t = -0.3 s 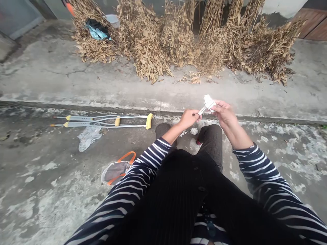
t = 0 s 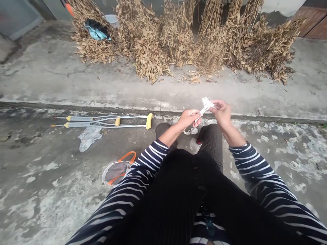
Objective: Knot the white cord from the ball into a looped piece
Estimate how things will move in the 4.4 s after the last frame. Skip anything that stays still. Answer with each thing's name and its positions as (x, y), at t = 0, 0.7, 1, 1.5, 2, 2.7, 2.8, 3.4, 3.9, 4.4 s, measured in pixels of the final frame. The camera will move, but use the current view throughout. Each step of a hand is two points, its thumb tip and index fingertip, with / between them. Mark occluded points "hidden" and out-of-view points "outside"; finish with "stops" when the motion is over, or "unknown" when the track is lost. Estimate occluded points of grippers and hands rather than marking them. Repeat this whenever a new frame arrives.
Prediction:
white knotted cord piece: (207, 103) (199, 114) (203, 117) (197, 120) (195, 127) (200, 121) (201, 120) (208, 114) (207, 115) (224, 112)
left hand: (202, 116)/(203, 118) (197, 112)/(195, 118) (197, 111)/(195, 115) (193, 100)/(200, 98) (188, 107)/(186, 110) (199, 121)/(200, 122) (198, 121)/(199, 122) (205, 117)/(205, 119) (198, 118)/(199, 121) (197, 118)/(198, 119)
right hand: (206, 105)/(209, 103) (204, 115)/(200, 114) (209, 119)/(204, 117) (203, 122)/(198, 117) (198, 129)/(197, 123) (202, 125)/(201, 116) (202, 125)/(202, 116) (210, 119)/(209, 112) (209, 120)/(208, 113) (225, 118)/(225, 108)

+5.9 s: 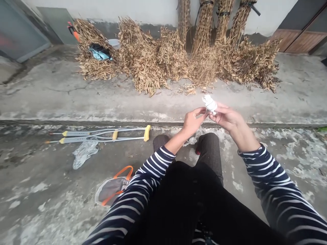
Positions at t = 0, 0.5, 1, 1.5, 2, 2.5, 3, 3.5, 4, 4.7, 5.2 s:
white knotted cord piece: (210, 104) (215, 105) (204, 106) (202, 109) (197, 121) (189, 129) (191, 132) (195, 131) (196, 130) (209, 116) (257, 83)
left hand: (209, 113)/(208, 110) (198, 117)/(203, 116) (199, 125)/(201, 130) (200, 133)/(199, 136) (195, 117)/(194, 121) (190, 114)/(187, 118) (193, 126)/(195, 124) (195, 137)/(196, 129) (196, 134)/(196, 130) (202, 123)/(201, 125) (176, 125)/(177, 126)
right hand: (210, 109)/(210, 102) (215, 110)/(213, 102) (202, 110)/(206, 104) (203, 112)/(202, 109) (198, 123)/(195, 120) (194, 132)/(189, 129) (193, 133)/(192, 127) (196, 133)/(196, 127) (200, 133)/(197, 127) (208, 119)/(208, 114) (255, 88)/(261, 83)

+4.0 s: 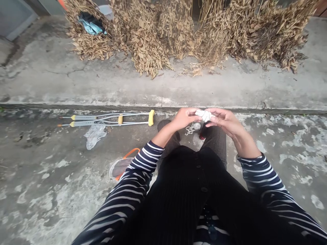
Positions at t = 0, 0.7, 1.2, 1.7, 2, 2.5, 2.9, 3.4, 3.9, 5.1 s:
white knotted cord piece: (203, 115) (219, 100) (287, 56) outside (269, 68) (219, 94) (223, 99) (242, 102) (292, 96) (222, 106)
left hand: (204, 120)/(203, 116) (210, 108)/(209, 110) (181, 110)/(181, 111) (125, 63)/(129, 63) (166, 85)/(168, 83) (210, 98)/(212, 92) (205, 111)/(207, 113) (192, 109)/(191, 111) (179, 110)/(180, 108) (212, 116)/(210, 117)
right hand: (208, 119)/(205, 113) (218, 103)/(219, 97) (284, 63)/(296, 54) outside (274, 74)/(274, 64) (221, 97)/(218, 92) (225, 103)/(220, 97) (244, 105)/(241, 96) (284, 101)/(288, 92) (223, 113)/(224, 102)

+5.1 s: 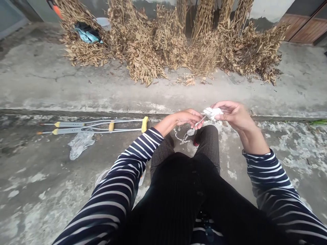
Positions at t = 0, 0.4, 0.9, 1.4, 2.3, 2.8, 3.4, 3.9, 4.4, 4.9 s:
white knotted cord piece: (213, 113) (211, 105) (209, 102) (204, 100) (204, 103) (191, 125) (195, 120) (189, 111) (190, 110) (199, 119)
left hand: (204, 122)/(202, 124) (205, 128)/(203, 131) (205, 134)/(205, 134) (199, 109)/(199, 102) (194, 129)/(194, 133) (184, 92)/(187, 94) (195, 125)/(197, 113) (191, 112)/(188, 111) (193, 111)/(190, 110) (198, 119)/(199, 114)
right hand: (214, 119)/(214, 109) (210, 108)/(211, 104) (208, 105)/(209, 100) (201, 104)/(203, 99) (203, 106)/(202, 103) (193, 128)/(189, 122) (194, 123)/(195, 117) unknown

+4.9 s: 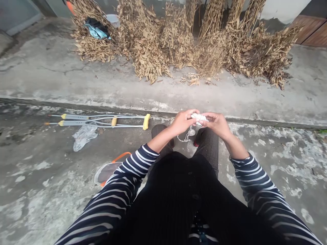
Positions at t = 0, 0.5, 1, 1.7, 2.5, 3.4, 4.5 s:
white knotted cord piece: (199, 119) (207, 112) (213, 108) (204, 110) (203, 101) (197, 120) (200, 124)
left hand: (199, 120)/(201, 114) (199, 120)/(199, 118) (207, 114)/(207, 115) (201, 136)/(199, 136) (196, 119)/(196, 124) (190, 88)/(196, 88) (196, 118)/(198, 118)
right hand: (198, 124)/(198, 117) (205, 116)/(205, 112) (211, 109)/(212, 107) (203, 115)/(203, 109) (203, 106)/(201, 102) (199, 121)/(194, 118) (201, 125)/(200, 120)

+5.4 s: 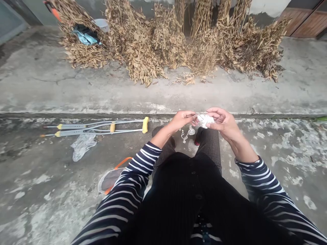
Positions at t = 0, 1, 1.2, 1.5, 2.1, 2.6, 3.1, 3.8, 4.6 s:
white knotted cord piece: (205, 120) (211, 124) (212, 127) (209, 131) (207, 115) (218, 111) (277, 106) (222, 109) (218, 115)
left hand: (198, 118)/(198, 119) (196, 135)/(195, 137) (191, 132)/(189, 134) (188, 114)/(186, 119) (201, 117)/(203, 115) (183, 131)/(181, 136) (143, 79)/(140, 84) (215, 118)/(216, 110) (200, 126)/(197, 129)
right hand: (205, 127)/(207, 113) (212, 130)/(210, 116) (213, 132)/(209, 117) (210, 139)/(204, 122) (204, 121)/(207, 112) (214, 116)/(218, 109) (267, 113)/(273, 102) (220, 114)/(221, 105) (219, 123)/(220, 111)

